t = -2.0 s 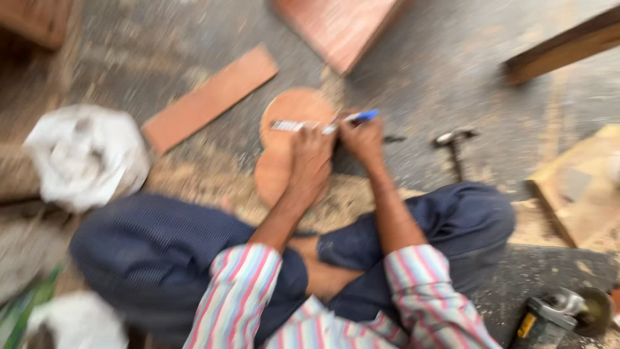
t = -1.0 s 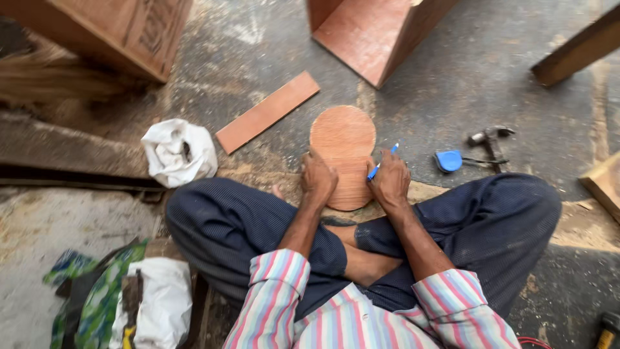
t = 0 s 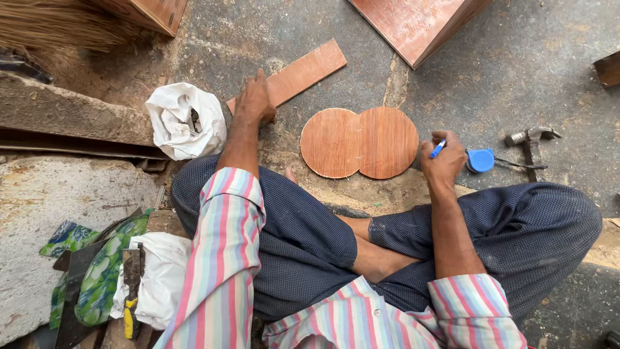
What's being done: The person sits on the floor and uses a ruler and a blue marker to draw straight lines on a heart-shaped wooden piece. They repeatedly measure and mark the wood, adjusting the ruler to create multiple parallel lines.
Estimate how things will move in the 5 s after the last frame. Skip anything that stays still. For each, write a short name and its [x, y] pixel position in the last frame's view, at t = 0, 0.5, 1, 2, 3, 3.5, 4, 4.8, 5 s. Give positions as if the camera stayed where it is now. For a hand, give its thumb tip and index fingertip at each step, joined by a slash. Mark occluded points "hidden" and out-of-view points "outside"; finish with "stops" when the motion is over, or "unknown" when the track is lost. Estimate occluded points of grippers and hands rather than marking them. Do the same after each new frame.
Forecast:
rectangular plywood strip: [289, 80] [335, 103] [352, 126] [355, 131] [353, 134] [356, 145] [359, 151] stops
blue and white marker pen: [439, 148] [457, 137] [426, 139] [441, 154] [442, 155] [442, 153] [438, 119] [364, 135] [431, 125]
left hand: [267, 111]/[258, 69] [301, 125]/[308, 80] [323, 155]/[318, 119] [308, 146]/[315, 150] [308, 149]/[315, 152] [367, 186]/[368, 162] [370, 209]/[371, 189] [376, 207]/[376, 189] [371, 207]/[372, 186]
right hand: [429, 143]/[437, 133] [440, 125]/[446, 121] [413, 139]/[420, 130] [428, 154]/[429, 149] [428, 154]/[429, 152] [429, 151]/[428, 150] [420, 118]/[414, 116] [354, 141]/[352, 139] [413, 135]/[413, 134]

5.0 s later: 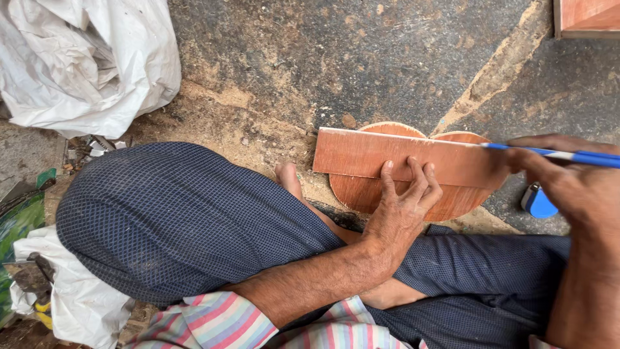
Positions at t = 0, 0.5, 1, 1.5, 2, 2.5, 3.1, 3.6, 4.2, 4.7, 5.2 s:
double-circle wooden piece: [415, 178] [415, 178] [415, 178] [415, 178] [415, 178] [415, 178] [415, 178] [422, 204] [417, 171] [457, 190] [457, 190]
rectangular plywood strip: [414, 158] [411, 159] [413, 154] [411, 154] [413, 157] [413, 157] [410, 156] [364, 60] outside [366, 36] [486, 134]
blue and white marker pen: [552, 153] [462, 140] [467, 132] [439, 127] [477, 138] [550, 147] [601, 182] [492, 211] [453, 168] [555, 201] [473, 201]
left hand: [394, 227]/[406, 194] [400, 220]/[412, 187] [400, 226]/[415, 192] [407, 223]/[424, 184] [402, 226]/[410, 194] [397, 228]/[408, 197] [403, 220]/[410, 193] [351, 87]/[389, 29] [292, 7]/outside [321, 45]/[395, 5] [441, 108]/[518, 87]
right hand: [509, 149]/[509, 144] [446, 136]/[449, 134] [430, 129]/[427, 128] [403, 127]/[402, 129] [443, 135]/[443, 137] [513, 144]/[513, 143] [572, 170]/[567, 166] [454, 214]/[497, 198] [416, 177]/[452, 166] [522, 196]/[551, 190] [423, 205]/[471, 193]

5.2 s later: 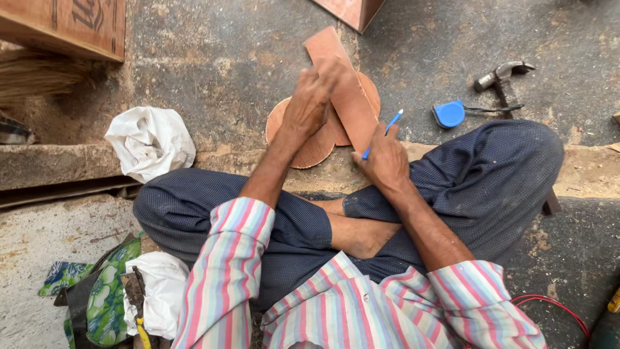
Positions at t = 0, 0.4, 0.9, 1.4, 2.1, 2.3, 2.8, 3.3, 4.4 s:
rectangular plywood strip: [347, 93] [326, 94] [316, 101] [318, 105] stops
blue and white marker pen: [383, 135] [368, 130] [356, 134] [372, 134] [366, 146] [364, 145] [364, 146] [363, 148] [350, 85]
left hand: [324, 99]/[333, 64] [324, 159]/[295, 97] [335, 127]/[285, 90] [336, 123]/[288, 87] [333, 127]/[288, 92] [335, 127]/[289, 91] [334, 129]/[290, 93] [334, 131]/[290, 94] [336, 131]/[301, 97]
right hand: [353, 156]/[376, 131] [345, 159]/[365, 132] [336, 167]/[356, 136] [350, 149]/[371, 128] [364, 155]/[365, 143] [361, 152]/[364, 141] [360, 155]/[364, 143] [360, 156]/[363, 143] [340, 87]/[339, 83]

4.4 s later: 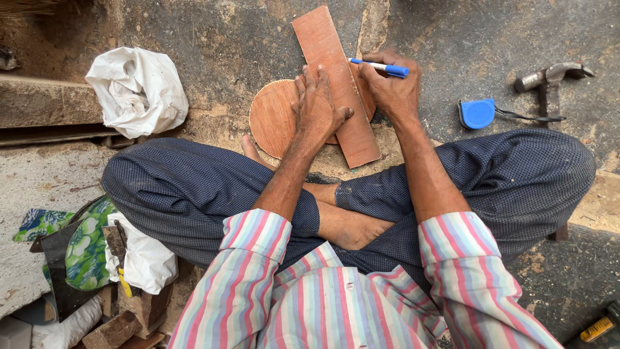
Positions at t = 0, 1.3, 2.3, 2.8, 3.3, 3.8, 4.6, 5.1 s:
double-circle wooden piece: [312, 111] [312, 111] [312, 111] [312, 111] [312, 111] [312, 111] [320, 106] [343, 81]
rectangular plywood strip: [336, 87] [337, 91] [338, 87] [340, 89] [330, 90] [214, 61] [233, 74] [233, 74]
blue and white marker pen: [379, 67] [387, 121] [370, 36] [388, 105] [459, 126] [487, 106] [507, 96] [508, 99]
blue tape measure: [477, 113] [477, 113] [477, 113] [477, 113] [477, 113] [482, 107] [492, 95] [475, 102]
left hand: [352, 115]/[318, 68] [352, 116]/[320, 69] [354, 116]/[322, 70] [354, 116]/[322, 69] [350, 97]/[303, 52] [228, 74]/[209, 20] [294, 92]/[290, 85] [351, 120]/[352, 118]
right hand: [366, 68]/[366, 62] [379, 112]/[376, 111] [363, 45]/[362, 43] [379, 106]/[379, 106] [445, 114]/[445, 100] [468, 116]/[482, 93] [470, 104]/[507, 84] [489, 101]/[475, 86]

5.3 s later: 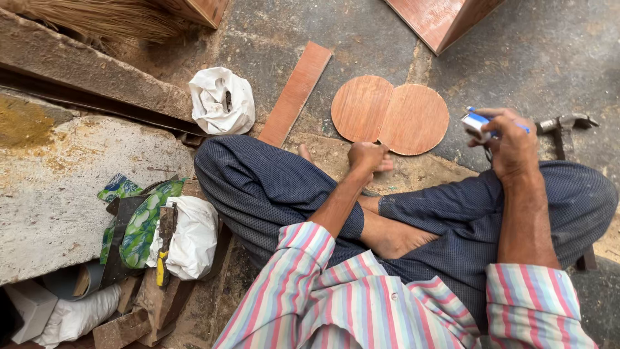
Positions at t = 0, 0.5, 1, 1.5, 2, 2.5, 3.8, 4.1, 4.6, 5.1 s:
blue and white marker pen: [499, 120] [451, 139] [498, 105] [494, 106] [495, 108] [491, 108] [479, 96] [470, 98] [464, 97] [462, 96]
blue tape measure: [478, 126] [439, 144] [476, 112] [471, 112] [472, 113] [472, 112] [458, 119] [455, 120] [450, 119] [447, 118]
left hand: [387, 149]/[387, 152] [381, 133]/[381, 133] [388, 106]/[394, 87] [416, 132]/[409, 99] [417, 132]/[411, 99] [417, 131]/[418, 103] [426, 136]/[431, 109] [426, 140]/[430, 112] stops
right hand: [487, 127]/[472, 117] [444, 139]/[441, 134] [475, 115]/[480, 110] [481, 116]/[481, 113] [484, 116]/[482, 114] [482, 116]/[479, 114] [468, 87]/[462, 86] [453, 101]/[456, 100] [449, 99]/[445, 98] [446, 96]/[443, 96]

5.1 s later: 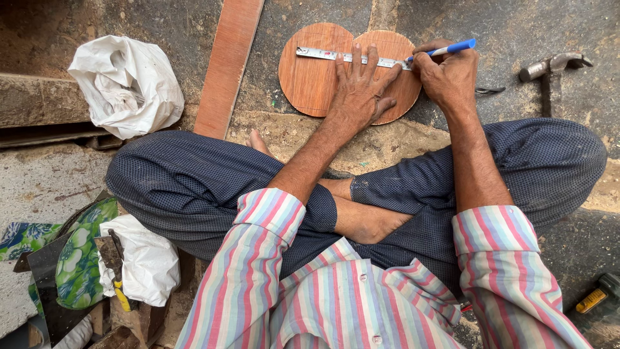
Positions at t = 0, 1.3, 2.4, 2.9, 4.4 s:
blue and white marker pen: [441, 50] [440, 110] [430, 120] [426, 119] [425, 110]
blue tape measure: [422, 76] [419, 117] [421, 123] [420, 123] [413, 132]
left hand: [397, 105]/[400, 67] [375, 142]/[373, 107] [374, 139]/[389, 116] stops
right hand: [422, 52]/[417, 51] [423, 111]/[423, 106] [422, 119]/[422, 113] [426, 117]/[422, 113] [405, 116]/[406, 108]

